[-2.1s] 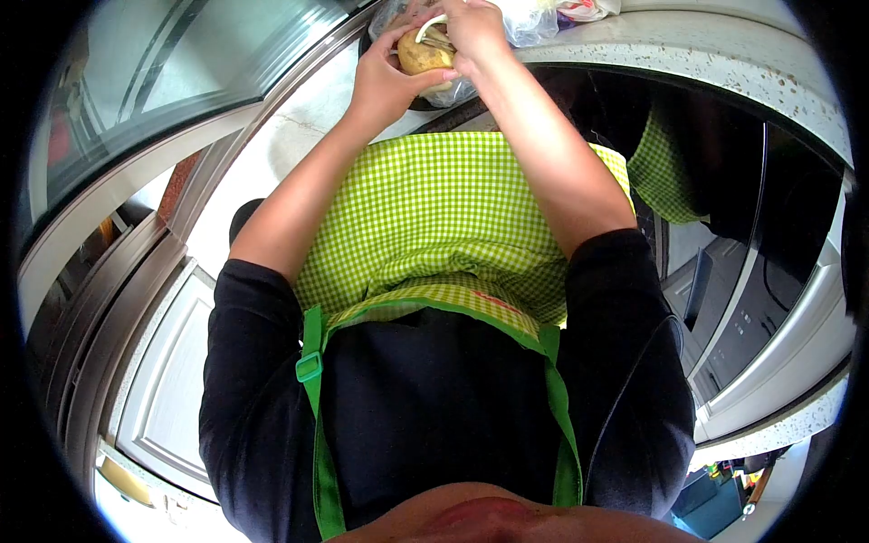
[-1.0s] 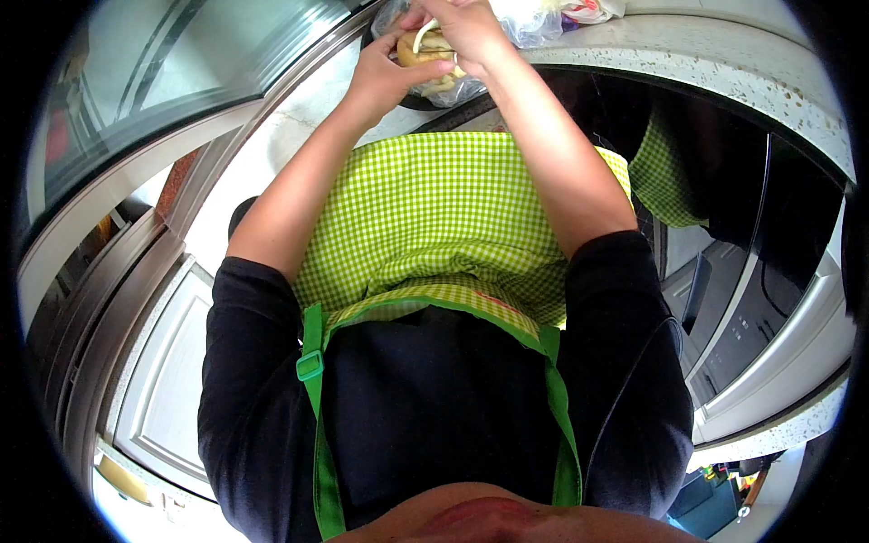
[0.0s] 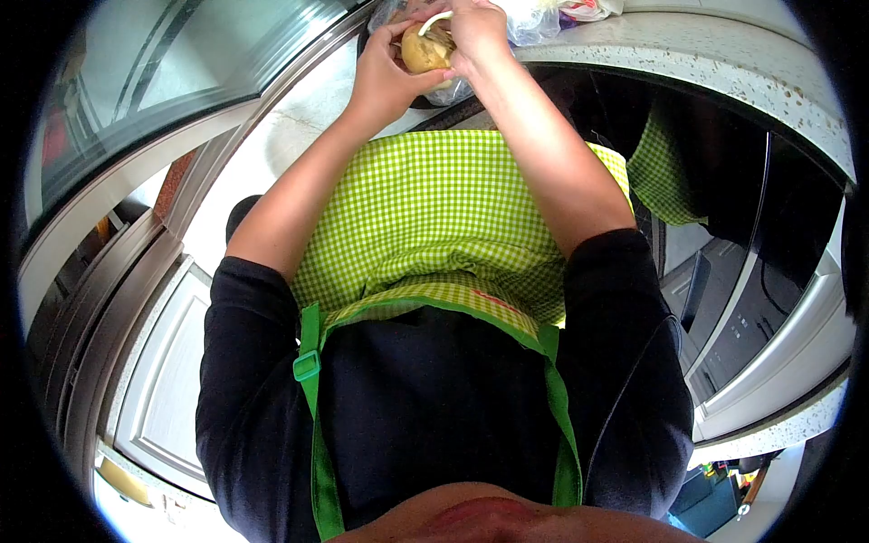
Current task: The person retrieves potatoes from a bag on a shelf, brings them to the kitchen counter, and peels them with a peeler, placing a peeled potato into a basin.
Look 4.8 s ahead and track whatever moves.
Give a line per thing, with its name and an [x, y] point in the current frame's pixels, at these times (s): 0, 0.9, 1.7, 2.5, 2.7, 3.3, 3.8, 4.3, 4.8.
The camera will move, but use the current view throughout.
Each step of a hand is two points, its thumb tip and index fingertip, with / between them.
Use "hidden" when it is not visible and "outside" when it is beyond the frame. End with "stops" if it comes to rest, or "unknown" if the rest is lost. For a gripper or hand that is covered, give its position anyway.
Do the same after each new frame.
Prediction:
white vegetable peeler: [436, 23] [431, 16] [435, 16] [437, 17] [452, 7] [438, 21] [449, 9] [433, 30] [448, 16]
left hand: [451, 70]/[417, 28] [437, 48]/[409, 18] [443, 53]/[433, 21] [450, 62]/[432, 30] [456, 65]/[433, 26] [447, 71]/[416, 12] [453, 68]/[433, 22] [446, 58]/[438, 39] [449, 79]/[422, 23]
right hand: outside outside outside outside outside outside/[433, 0] outside outside/[419, 10] outside

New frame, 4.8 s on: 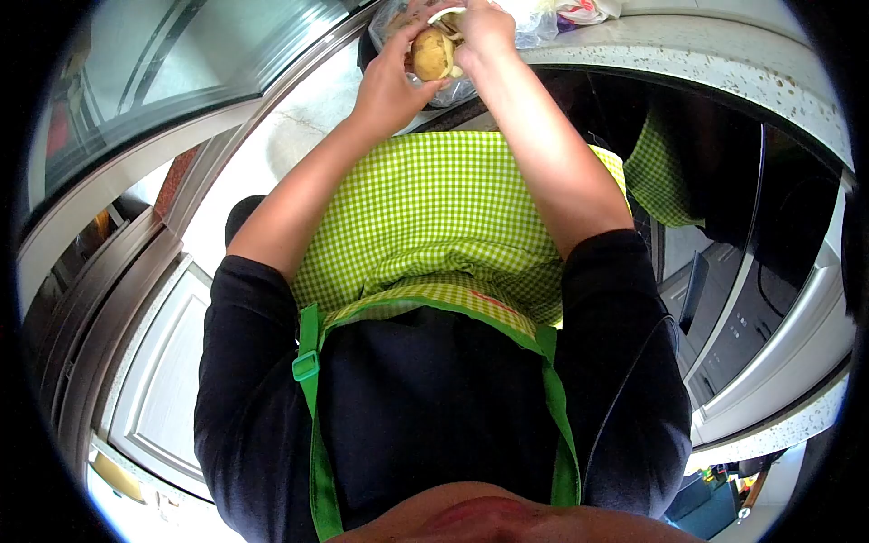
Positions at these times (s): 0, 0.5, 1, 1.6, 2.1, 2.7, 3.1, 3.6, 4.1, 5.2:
yellow potato: [432, 56] [427, 45] [428, 53] [419, 42] [423, 53] [437, 59] [423, 53] [431, 50] [427, 40] [443, 53]
white vegetable peeler: [447, 18] [441, 12] [435, 21] [439, 11] [429, 28] [452, 14] [435, 26] [443, 21] [435, 24] [461, 9]
left hand: [447, 80]/[421, 24] [448, 64]/[416, 25] [446, 73]/[417, 34] [439, 55]/[411, 29] [447, 68]/[413, 35] [458, 82]/[432, 32] [439, 47]/[427, 40] [446, 62]/[434, 37] [438, 51]/[422, 34] [455, 80]/[439, 29]
right hand: outside outside outside/[428, 2] outside outside/[423, 5] outside outside/[422, 3] outside/[432, 2] outside outside

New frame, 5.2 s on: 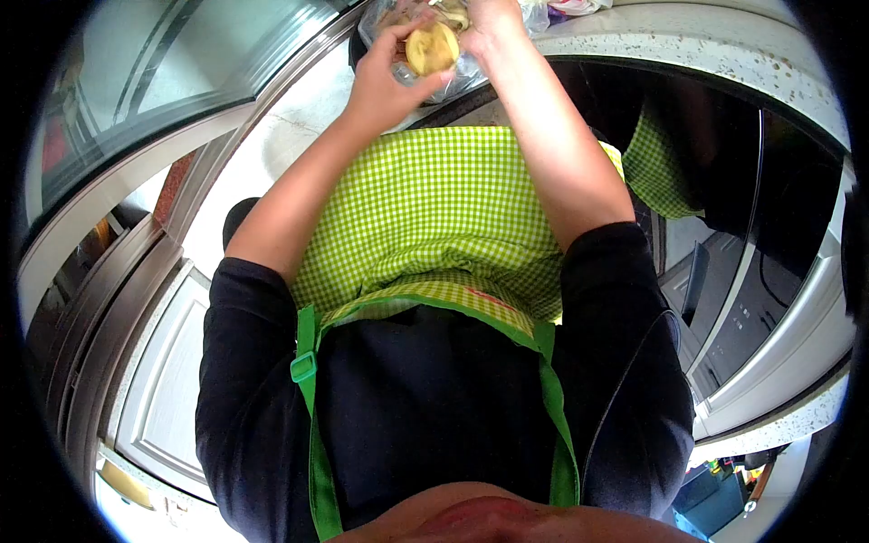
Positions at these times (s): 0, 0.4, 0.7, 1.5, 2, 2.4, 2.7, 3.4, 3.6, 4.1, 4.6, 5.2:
yellow potato: [432, 49] [408, 39] [412, 42] [407, 34] [400, 30] [400, 32] [411, 33] [401, 42] stops
white vegetable peeler: [448, 4] [421, 20] [429, 16] [426, 14] [416, 14] [418, 15] [417, 14] [415, 10] [403, 23] [405, 21] [421, 9] [418, 21]
left hand: [445, 75]/[426, 25] [422, 40]/[408, 32] [436, 55]/[406, 30] [421, 42]/[399, 30] [420, 36]/[387, 28] [426, 39]/[385, 27] [424, 38]/[397, 29] [425, 42]/[411, 43] [426, 49]/[411, 47] [424, 55]/[402, 39] [426, 56]/[393, 35] [424, 57]/[392, 32]
right hand: outside outside outside outside outside outside outside outside outside outside/[399, 3] outside outside

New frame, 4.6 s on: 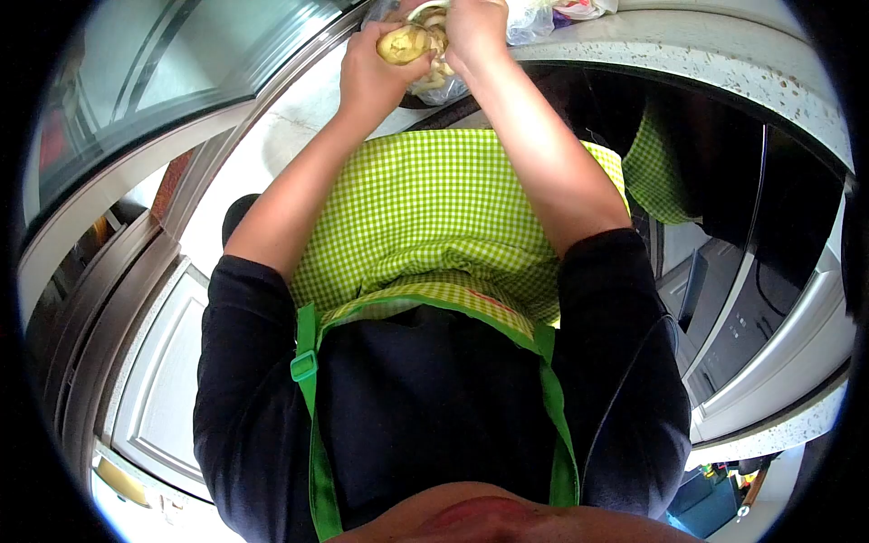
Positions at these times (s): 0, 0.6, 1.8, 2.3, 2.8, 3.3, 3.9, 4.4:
white vegetable peeler: [428, 11] [424, 23] [433, 19] [445, 13] [427, 23] [435, 18] [423, 30] [438, 12]
left hand: [430, 58]/[398, 35] [429, 59]/[397, 33] [420, 62]/[403, 22] [434, 65]/[411, 20] [437, 56]/[407, 11] [437, 62]/[419, 12] [439, 61]/[425, 28] [442, 55]/[425, 21]
right hand: outside outside outside outside outside outside outside/[420, 10] outside

